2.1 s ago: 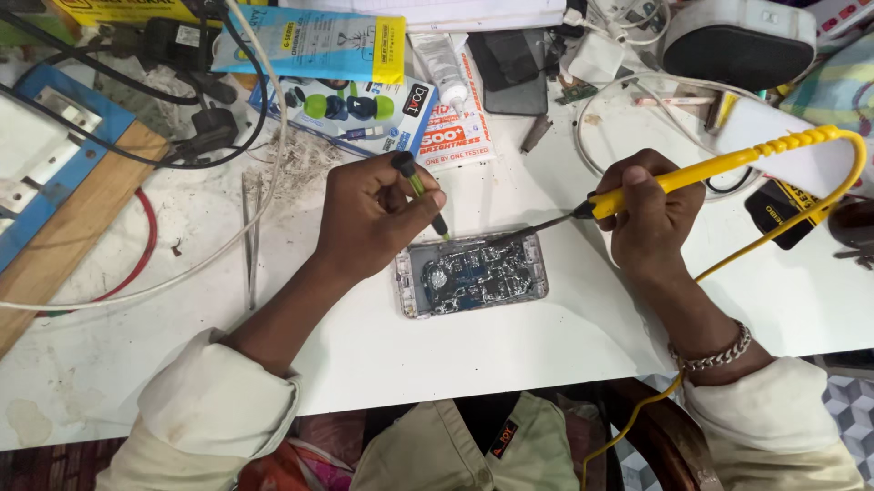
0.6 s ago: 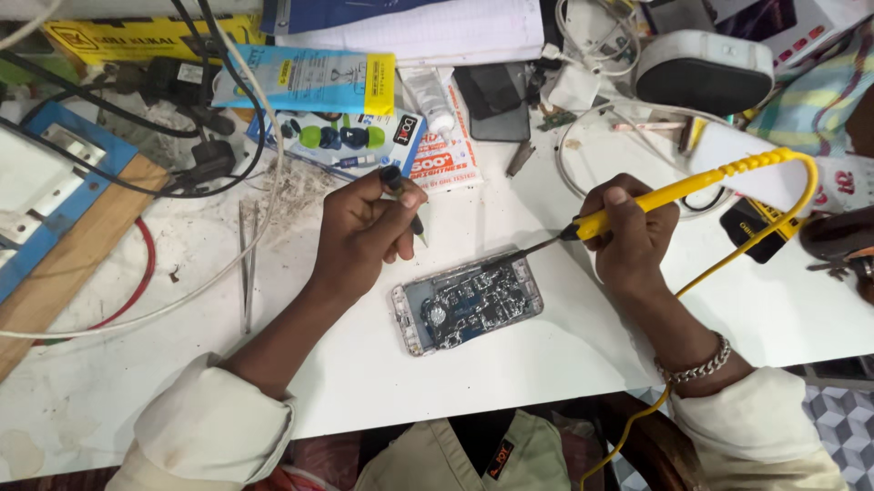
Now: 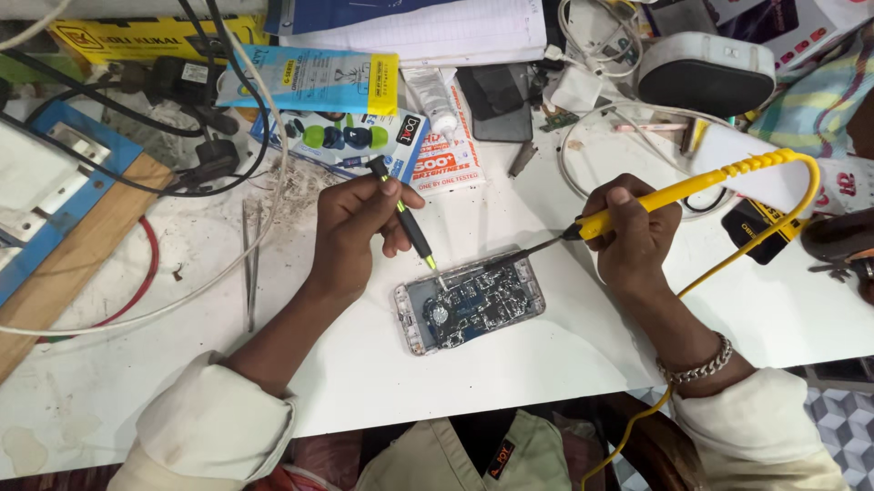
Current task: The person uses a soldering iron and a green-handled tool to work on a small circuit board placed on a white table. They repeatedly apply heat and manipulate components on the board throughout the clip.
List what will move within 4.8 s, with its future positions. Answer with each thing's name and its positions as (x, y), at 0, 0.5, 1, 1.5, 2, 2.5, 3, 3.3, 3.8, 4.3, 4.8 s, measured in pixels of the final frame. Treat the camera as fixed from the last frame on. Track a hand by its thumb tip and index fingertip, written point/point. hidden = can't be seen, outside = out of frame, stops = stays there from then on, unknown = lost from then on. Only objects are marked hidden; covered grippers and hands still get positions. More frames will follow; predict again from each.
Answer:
yellow soldering iron: (658, 199) (654, 200) (653, 201) (651, 201) (659, 194) (668, 186) (668, 189) (659, 204) (654, 212) (654, 216) (653, 221)
green and black screwdriver: (407, 222) (387, 199) (385, 184) (409, 195) (402, 171) (397, 186) (409, 229) (416, 232) (424, 251) (418, 243) (430, 238)
left hand: (391, 182)/(416, 209) (394, 195)/(405, 189) (362, 182)/(402, 166) (391, 206)/(420, 176) (384, 221)/(414, 187) (316, 155)/(368, 174) (354, 172)/(400, 211) (374, 185)/(408, 219) (391, 189)/(422, 238) (392, 199)/(419, 224) (443, 254)/(442, 245)
right hand: (621, 186)/(594, 214) (619, 189)/(593, 214) (621, 186)/(593, 213) (619, 188)/(591, 215) (628, 186)/(601, 208) (712, 148)/(650, 180) (658, 181)/(614, 211) (623, 203)/(607, 221) (615, 207)/(609, 225) stops

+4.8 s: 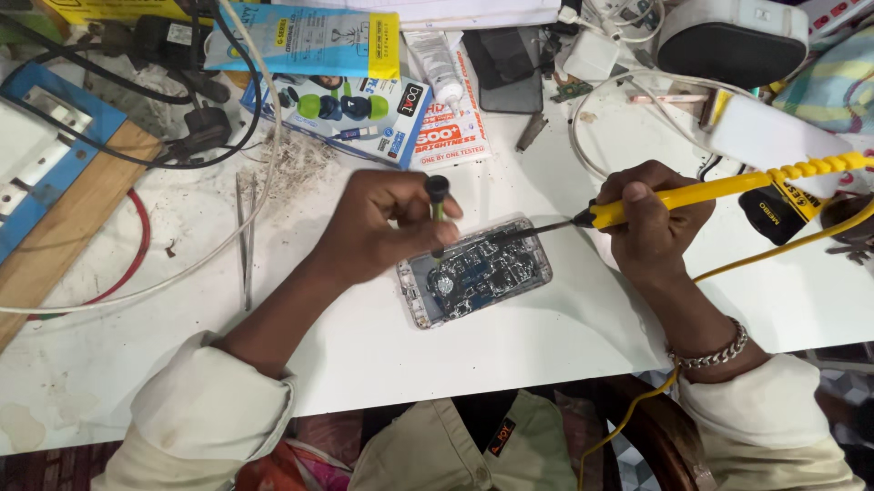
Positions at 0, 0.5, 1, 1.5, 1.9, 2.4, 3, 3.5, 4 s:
yellow soldering iron: (677, 198) (679, 196) (682, 194) (683, 194) (688, 188) (693, 185) (689, 185) stops
green and black screwdriver: (437, 214) (446, 237) (441, 277) (452, 278) (449, 275) (420, 187) (437, 213) stops
left hand: (451, 232)/(450, 222) (478, 257)/(471, 243) (471, 281)/(471, 261) (466, 284)/(469, 242) (453, 271)/(469, 243) (458, 218)/(458, 185) (468, 241)/(463, 235) stops
right hand: (634, 181)/(621, 203) (637, 183)/(619, 205) (645, 178)/(624, 203) (646, 180)/(623, 201) (653, 173)/(630, 196) (658, 172)/(624, 193) (656, 170)/(632, 194) stops

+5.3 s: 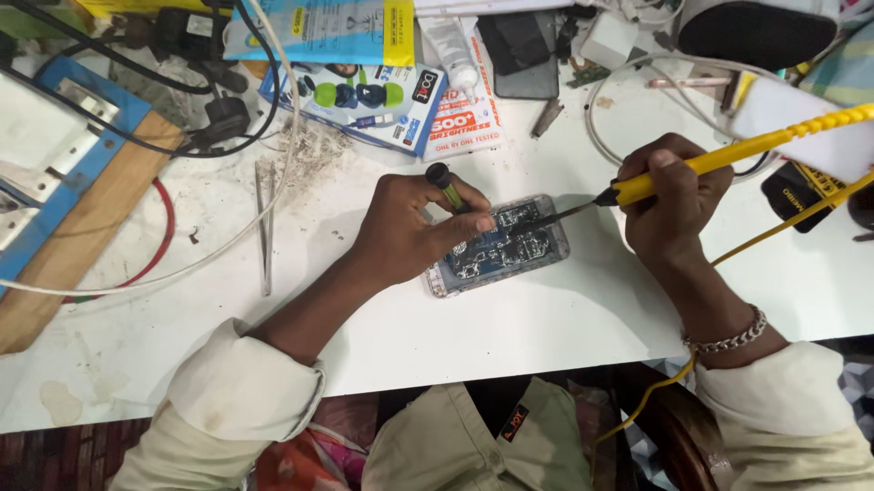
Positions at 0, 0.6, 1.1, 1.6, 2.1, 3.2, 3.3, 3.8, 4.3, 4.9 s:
yellow soldering iron: (701, 165) (703, 164) (701, 169) (707, 165) (703, 168) (696, 189) (694, 191) (701, 178) stops
green and black screwdriver: (452, 199) (442, 190) (435, 184) (445, 194) (449, 199) (448, 198) (446, 197) (440, 191) (444, 201) (446, 198)
left hand: (488, 224)/(478, 221) (478, 216)/(473, 208) (472, 209)/(473, 198) (478, 222)/(476, 208) (483, 224)/(484, 208) (478, 222)/(476, 210) (478, 221)/(475, 210) (476, 210)/(476, 195) (475, 218)/(478, 205) (476, 217)/(477, 206)
right hand: (664, 154)/(642, 184) (665, 157)/(641, 181) (666, 159)/(640, 181) (674, 155)/(638, 184) (666, 159)/(639, 183) (657, 175)/(636, 202) (655, 180)/(636, 199) (669, 171)/(644, 196) stops

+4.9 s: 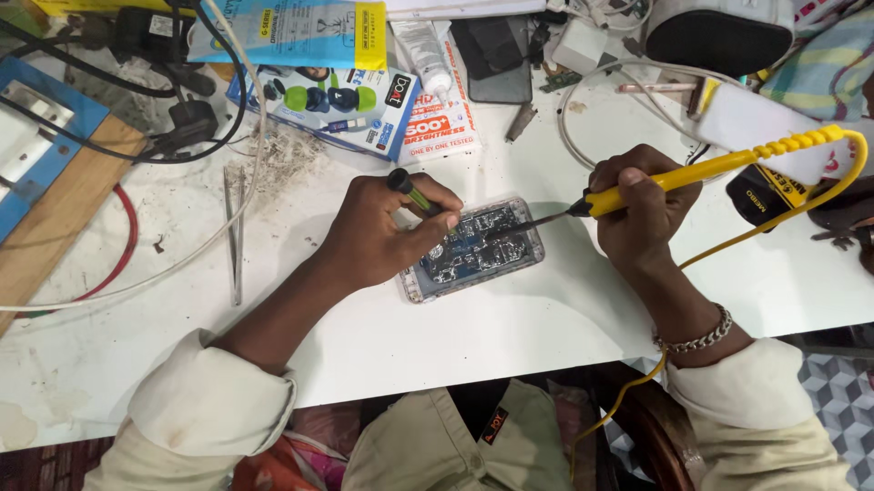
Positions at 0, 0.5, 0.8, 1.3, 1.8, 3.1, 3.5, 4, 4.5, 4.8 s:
green and black screwdriver: (422, 202) (420, 192) (420, 192) (418, 190) (418, 191) (419, 191) (421, 193) (420, 194) (402, 196) (390, 189)
left hand: (453, 222)/(453, 210) (453, 217)/(452, 204) (452, 217)/(452, 206) (453, 216)/(451, 207) (450, 216)/(450, 208) (454, 217)/(452, 207) (453, 217)/(453, 207) (454, 219)/(452, 207) (426, 220)/(432, 209) (413, 214)/(419, 209)

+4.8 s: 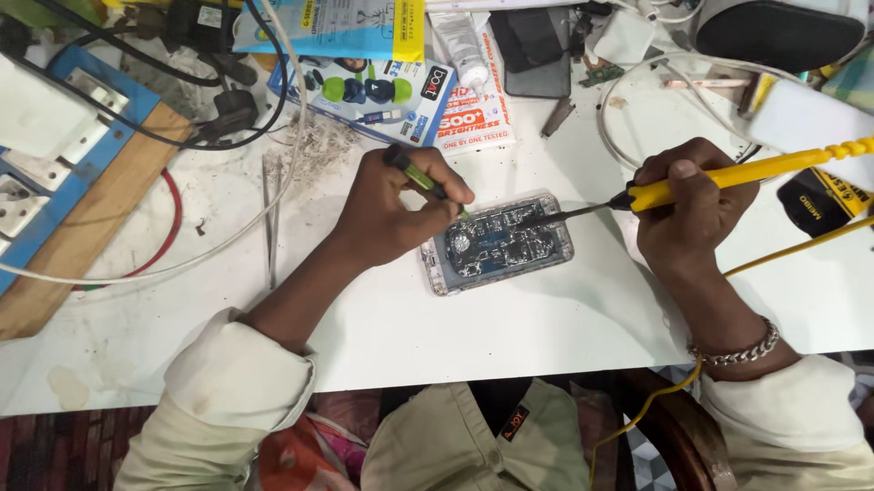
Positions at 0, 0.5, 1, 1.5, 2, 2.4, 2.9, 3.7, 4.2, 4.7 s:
yellow soldering iron: (717, 179) (719, 189) (721, 197) (731, 188) (731, 187) (728, 191) (727, 191) (731, 184) (743, 178) (704, 164)
green and black screwdriver: (426, 181) (428, 187) (431, 186) (426, 188) (431, 192) (432, 191) (421, 186) (450, 227) (448, 219) (444, 218)
left hand: (447, 207)/(454, 202) (441, 210)/(455, 201) (447, 202)/(453, 191) (439, 210)/(454, 202) (445, 212)/(458, 204) (447, 209)/(456, 203) (436, 204)/(443, 199) (466, 270)/(462, 216) (466, 272)/(463, 207) (472, 247)/(461, 227)
right hand: (685, 169)/(665, 198) (677, 175)/(662, 202) (681, 180)/(666, 203) (695, 171)/(676, 194) (695, 170)/(674, 193) (692, 169)/(677, 198) (690, 172)/(674, 198) (699, 160)/(669, 198) (716, 159)/(684, 190) (752, 122)/(697, 169)

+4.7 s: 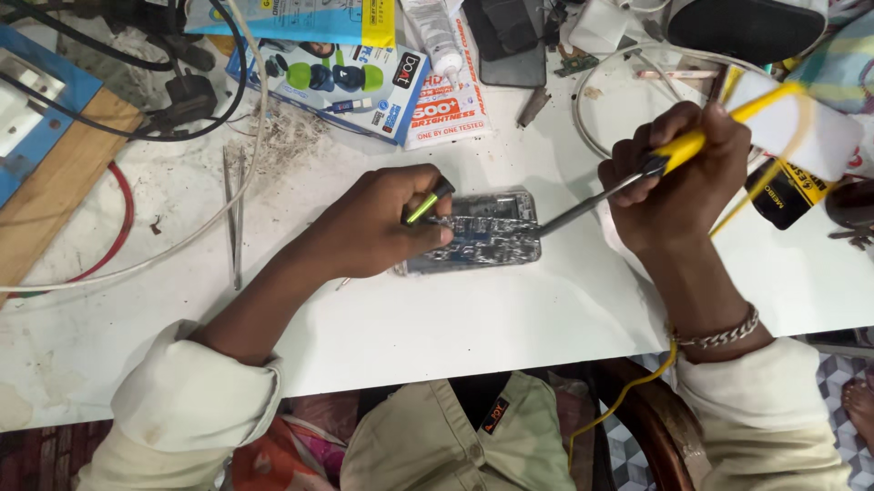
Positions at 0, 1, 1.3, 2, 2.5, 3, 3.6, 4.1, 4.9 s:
yellow soldering iron: (675, 153) (726, 157) (727, 165) (719, 169) stops
left hand: (447, 242)/(435, 222) (444, 225)/(428, 204) (446, 224)/(426, 206) (444, 229)/(426, 212) (446, 234)/(430, 212) (447, 236)/(430, 212) (445, 231)/(428, 208) (444, 229)/(438, 196) (442, 228)/(440, 205)
right hand: (721, 110)/(668, 158) (725, 135)/(676, 165) (728, 142)/(677, 169) (716, 143)/(674, 172) (704, 146)/(688, 167) (699, 149)/(677, 171) (705, 145)/(689, 161) (709, 147)/(696, 170) (695, 147)/(685, 170)

